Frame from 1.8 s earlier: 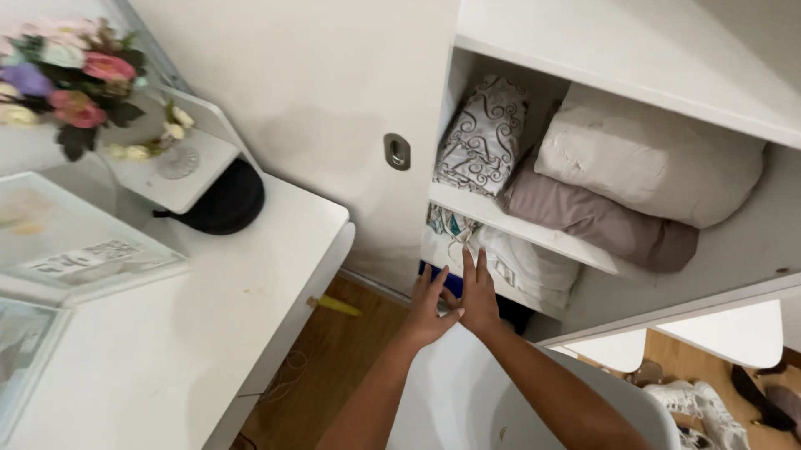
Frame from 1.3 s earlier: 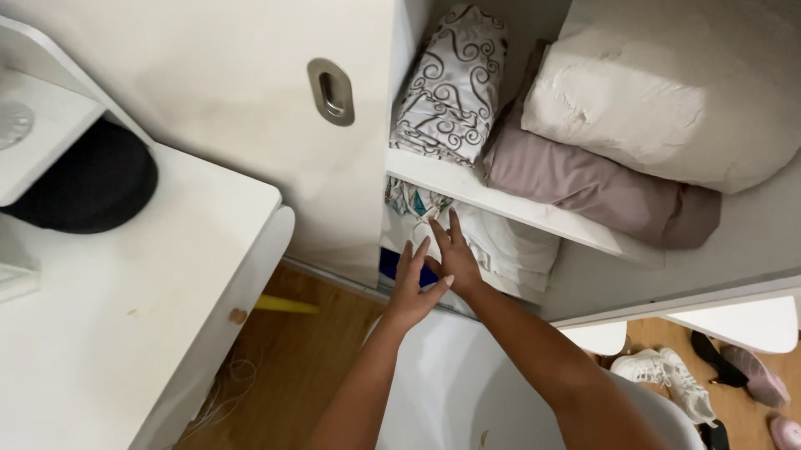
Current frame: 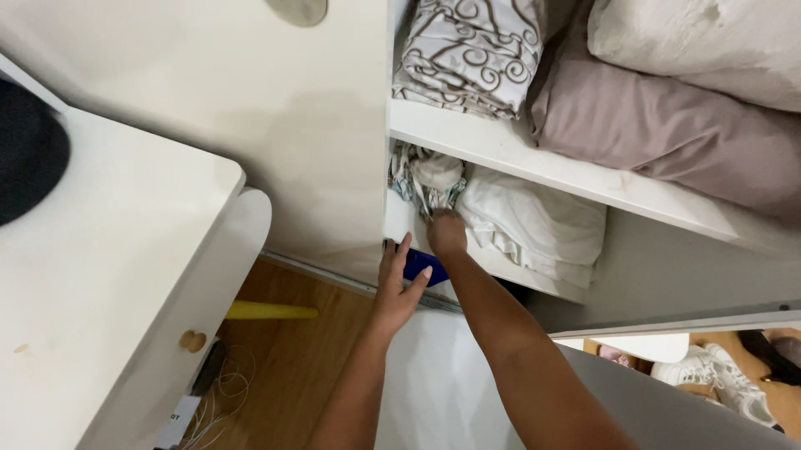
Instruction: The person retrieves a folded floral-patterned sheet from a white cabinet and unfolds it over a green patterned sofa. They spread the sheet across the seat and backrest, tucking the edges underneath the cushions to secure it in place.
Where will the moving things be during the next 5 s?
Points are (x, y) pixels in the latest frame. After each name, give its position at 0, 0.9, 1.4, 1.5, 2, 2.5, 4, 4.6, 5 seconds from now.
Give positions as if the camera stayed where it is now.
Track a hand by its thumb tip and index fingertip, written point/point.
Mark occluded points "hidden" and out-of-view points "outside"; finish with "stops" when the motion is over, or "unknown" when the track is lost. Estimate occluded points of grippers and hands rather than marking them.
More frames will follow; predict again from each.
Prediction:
floral-patterned sheet: (428, 177) (595, 267) (549, 279) (519, 254) (491, 269) hidden hidden hidden hidden
left hand: (429, 270)/(409, 234) (497, 264)/(526, 274) (474, 225)/(480, 196) (462, 226)/(468, 190) (439, 306)/(478, 252) (349, 214)/(430, 216) unknown
right hand: (430, 222)/(436, 217) (530, 277)/(555, 293) (498, 314)/(513, 290) (513, 274)/(498, 263) (483, 166)/(468, 143) (500, 340)/(432, 298) unknown

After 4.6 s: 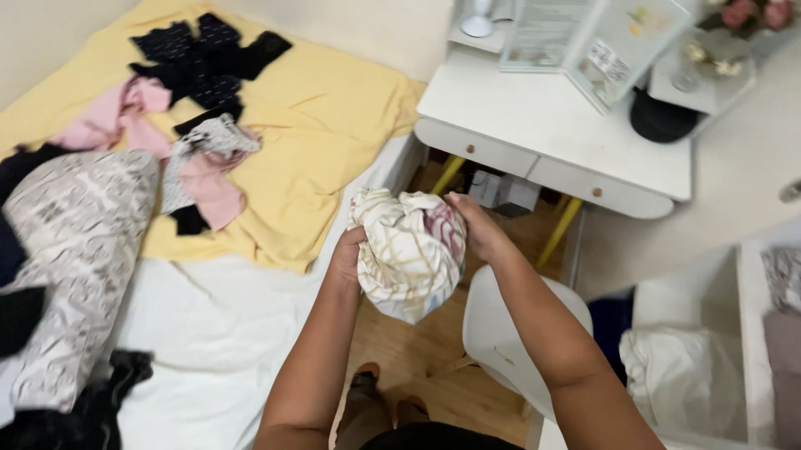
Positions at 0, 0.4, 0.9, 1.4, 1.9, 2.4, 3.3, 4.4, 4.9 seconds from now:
floral-patterned sheet: (408, 252) (378, 247) (291, 206) (130, 332) (64, 373) outside outside outside outside
left hand: (376, 230)/(391, 208) (354, 248)/(360, 213) (258, 232)/(234, 205) (109, 341)/(82, 321) outside outside outside outside outside
right hand: (452, 191)/(442, 200) (388, 212)/(372, 203) (307, 179)/(326, 158) (161, 317)/(122, 304) (146, 366)/(122, 351) outside outside outside outside

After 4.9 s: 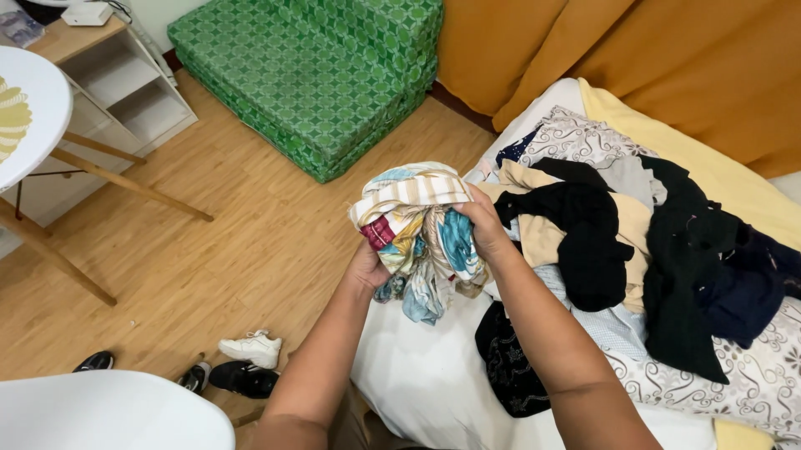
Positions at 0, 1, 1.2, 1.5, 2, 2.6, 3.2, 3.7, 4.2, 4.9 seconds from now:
floral-patterned sheet: (421, 235) (396, 215) (365, 208) (319, 188) (286, 167) (262, 150) (259, 137) (256, 98) (270, 63) (242, 1)
left hand: (385, 219)/(407, 215) (357, 196)/(380, 197) (328, 186)/(352, 190) (294, 177)/(310, 172) (258, 162)/(270, 154) (253, 138)/(261, 123) (199, 80)/(222, 80) (177, 32)/(222, 41) (221, 14)/(244, 17) outside
right hand: (458, 204)/(440, 182) (437, 205)/(419, 165) (388, 189)/(388, 169) (347, 159)/(346, 151) (311, 129)/(311, 121) (279, 135)/(279, 125) (326, 161)/(328, 160) (333, 76)/(324, 67) (301, 43)/(298, 34) outside

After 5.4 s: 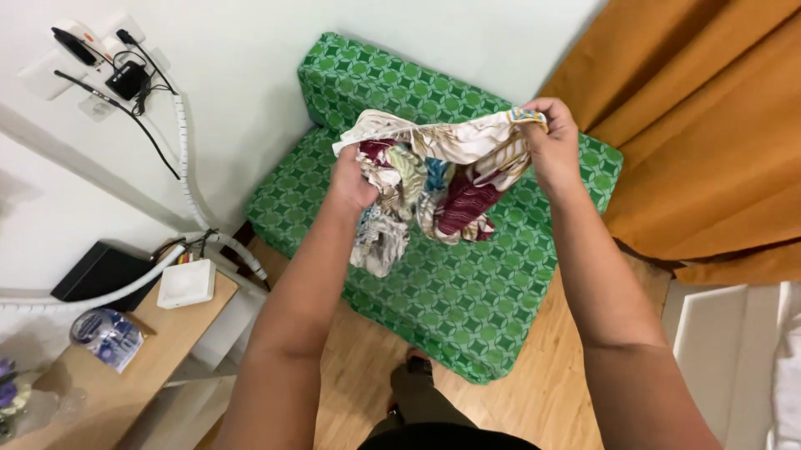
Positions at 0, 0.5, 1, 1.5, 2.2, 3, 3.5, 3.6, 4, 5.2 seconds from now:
floral-patterned sheet: (425, 181) (362, 212) (326, 196) (320, 174) (321, 169) (312, 109) (308, 132) (309, 126) (299, 122) (305, 131)
left hand: (362, 138)/(386, 130) (359, 156)/(357, 141) (320, 166)/(324, 148) (295, 151)/(303, 151) (319, 145)/(322, 134) (268, 14)/(298, 23) (287, 69)/(298, 77) (283, 78)/(293, 85) (233, 34)/(239, 35) (319, 88)/(336, 89)
right hand: (522, 119)/(527, 111) (367, 163)/(359, 132) (343, 137)/(337, 132) (347, 106)/(343, 97) (329, 106)/(324, 104) (361, 101)/(363, 77) (342, 53)/(340, 54) (341, 35)/(338, 35) (325, 74)/(331, 71) (340, 68)/(340, 67)

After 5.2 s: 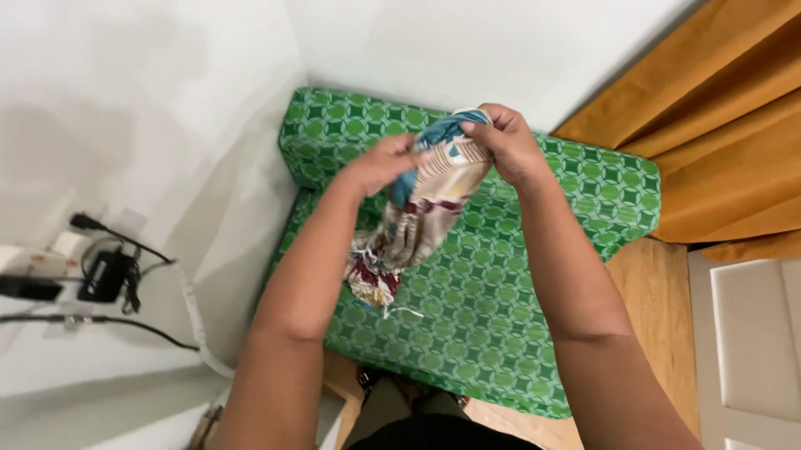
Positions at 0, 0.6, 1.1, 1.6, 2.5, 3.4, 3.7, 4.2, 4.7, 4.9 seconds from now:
floral-patterned sheet: (416, 212) (372, 197) (412, 154) (419, 179) (398, 213) (389, 206) (392, 224) (396, 224) (415, 230) (419, 230)
left hand: (432, 156)/(436, 147) (299, 56)/(310, 55) (295, 97)/(300, 103) (331, 126)/(330, 120) (283, 103)/(295, 97) (305, 169)/(303, 165) (323, 172)/(318, 165) (350, 151)/(354, 136) (345, 207)/(329, 193) (352, 204)/(335, 194)
right hand: (466, 129)/(464, 126) (475, 244)/(474, 233) (609, 44)/(618, 16) (482, 91)/(477, 95) (432, 206)/(436, 197) (509, 107)/(514, 106) (472, 149)/(484, 139) (398, 194)/(391, 164) (441, 175)/(438, 161) (439, 173)/(442, 160)

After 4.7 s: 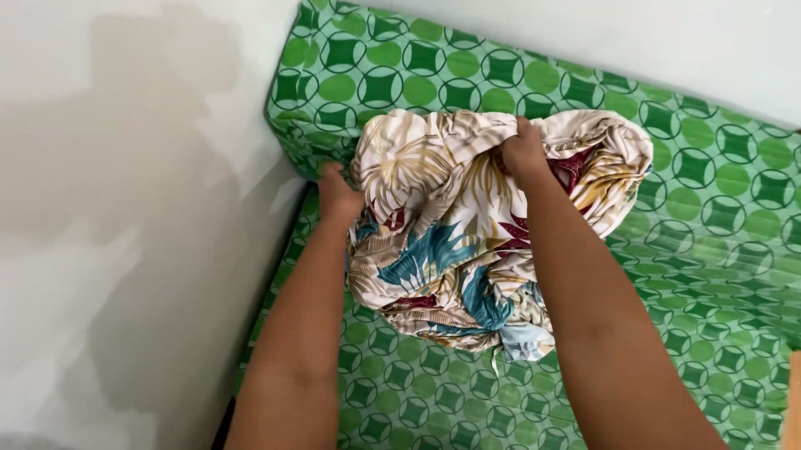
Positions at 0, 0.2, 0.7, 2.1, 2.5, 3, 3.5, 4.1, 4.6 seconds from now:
floral-patterned sheet: (466, 225) (469, 223) (453, 207) (428, 150) (427, 141) (433, 125) (428, 137) (447, 139) (448, 125)
left hand: (364, 188)/(340, 166) (373, 180)/(347, 162) (306, 94)/(301, 82) (335, 69)/(300, 2) (321, 11)/outside outside (269, 22)/outside (217, 12)/outside (214, 35)/outside
right hand: (510, 143)/(505, 120) (506, 139)/(509, 117) (508, 133)/(510, 116) (444, 20)/outside (450, 15)/outside (476, 1)/outside outside (322, 6)/outside outside

